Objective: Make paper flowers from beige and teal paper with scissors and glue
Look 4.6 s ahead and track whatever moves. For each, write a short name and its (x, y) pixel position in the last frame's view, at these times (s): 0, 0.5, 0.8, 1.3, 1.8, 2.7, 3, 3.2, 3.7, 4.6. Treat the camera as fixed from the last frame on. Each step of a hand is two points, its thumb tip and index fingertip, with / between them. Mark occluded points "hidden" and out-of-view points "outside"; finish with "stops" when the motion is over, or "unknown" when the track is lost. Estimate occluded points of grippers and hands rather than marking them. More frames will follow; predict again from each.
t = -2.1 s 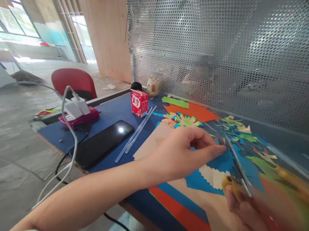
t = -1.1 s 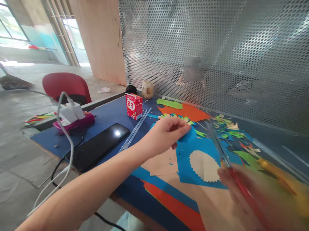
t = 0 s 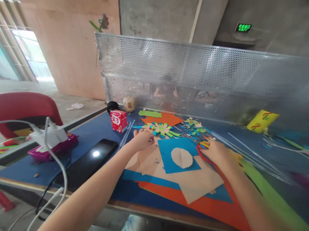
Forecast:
red-handled scissors: (201, 152) (210, 153) stops
left hand: (153, 140)/(153, 142) (169, 166)/(169, 145) (161, 155)/(165, 155) (156, 162)/(156, 158) (153, 159)/(158, 151) (148, 157)/(157, 145) (149, 153)/(153, 133) (145, 151)/(150, 134) (144, 149)/(149, 138) (147, 149)/(150, 150)
right hand: (201, 148)/(204, 146) (182, 153)/(182, 143) (179, 156)/(177, 151) (164, 164)/(158, 161) (163, 163)/(157, 159) (161, 160)/(154, 145) (159, 162)/(152, 148) (159, 162)/(150, 152) (157, 160)/(152, 164) (161, 163)/(155, 163)

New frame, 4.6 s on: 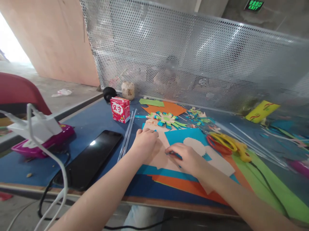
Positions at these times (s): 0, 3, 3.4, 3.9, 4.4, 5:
small teal paper circle: hidden (152, 132) (152, 130) (190, 125) (190, 132) (186, 132)
left hand: (155, 140)/(156, 140) (151, 130)/(149, 124) (147, 128)/(149, 133) (191, 127)/(187, 129) (192, 132)/(185, 134) (186, 130)/(184, 128)
right hand: (170, 154)/(165, 155) (207, 121)/(202, 116) (180, 133)/(176, 135) (198, 123)/(194, 132) (195, 133)/(195, 136) (195, 130)/(194, 130)

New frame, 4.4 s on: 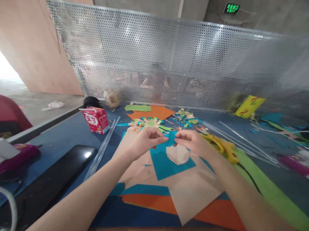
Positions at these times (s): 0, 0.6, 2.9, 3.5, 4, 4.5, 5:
small teal paper circle: (171, 138) (168, 138) (176, 153) (171, 143) (174, 146) stops
yellow hot glue gun: (227, 149) (227, 149) (253, 128) (227, 153) (215, 165) (215, 166) (212, 166)
left hand: (170, 139)/(163, 142) (165, 137)/(163, 135) (173, 150)/(174, 153) (166, 140)/(167, 143) (169, 142)/(170, 143) stops
right hand: (174, 140)/(174, 142) (173, 137)/(174, 136) (243, 132)/(242, 131) (218, 163)/(218, 164) (209, 171)/(210, 160) (209, 174)/(212, 161) (206, 173)/(209, 162)

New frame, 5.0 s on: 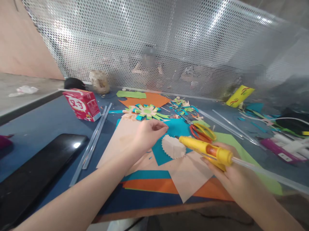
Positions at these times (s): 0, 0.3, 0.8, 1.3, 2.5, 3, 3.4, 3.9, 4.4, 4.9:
small teal paper circle: (173, 132) (174, 133) (175, 135) stops
yellow hot glue gun: (209, 150) (206, 149) (206, 148) (206, 146) (214, 145) (208, 144) (208, 143) (212, 145) (211, 153) (206, 147)
left hand: (168, 128)/(167, 130) (167, 131)/(168, 132) (168, 131)/(170, 133) stops
right hand: (205, 157)/(207, 147) (205, 156)/(206, 146) (205, 154)/(205, 145) (204, 153)/(204, 143) (210, 152)/(215, 141) (206, 149)/(206, 138) (204, 149)/(208, 139) (209, 153)/(214, 142) (209, 160)/(211, 151) (205, 153)/(208, 143)

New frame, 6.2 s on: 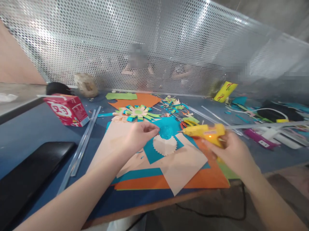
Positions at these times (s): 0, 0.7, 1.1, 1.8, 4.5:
small teal paper circle: (166, 132) (165, 131) (164, 129) (168, 130) (164, 138)
left hand: (159, 130)/(159, 132) (157, 129)/(159, 132) (156, 127)/(157, 131) (160, 132)/(162, 133) (155, 150)/(153, 139)
right hand: (205, 138)/(211, 136) (196, 119)/(195, 121) (171, 127)/(170, 129) (177, 133)/(173, 135) (175, 138)/(170, 139)

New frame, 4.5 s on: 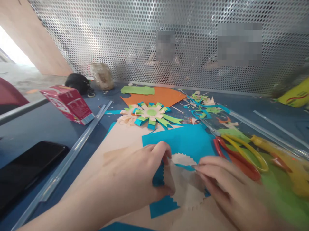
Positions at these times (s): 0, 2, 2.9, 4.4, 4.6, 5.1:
small teal paper circle: (184, 167) (181, 175) (184, 175) (184, 175) (183, 173) (183, 176)
right hand: (205, 176)/(195, 174) (196, 183)/(181, 177) (201, 168)/(194, 169) (195, 164)/(187, 173) unknown

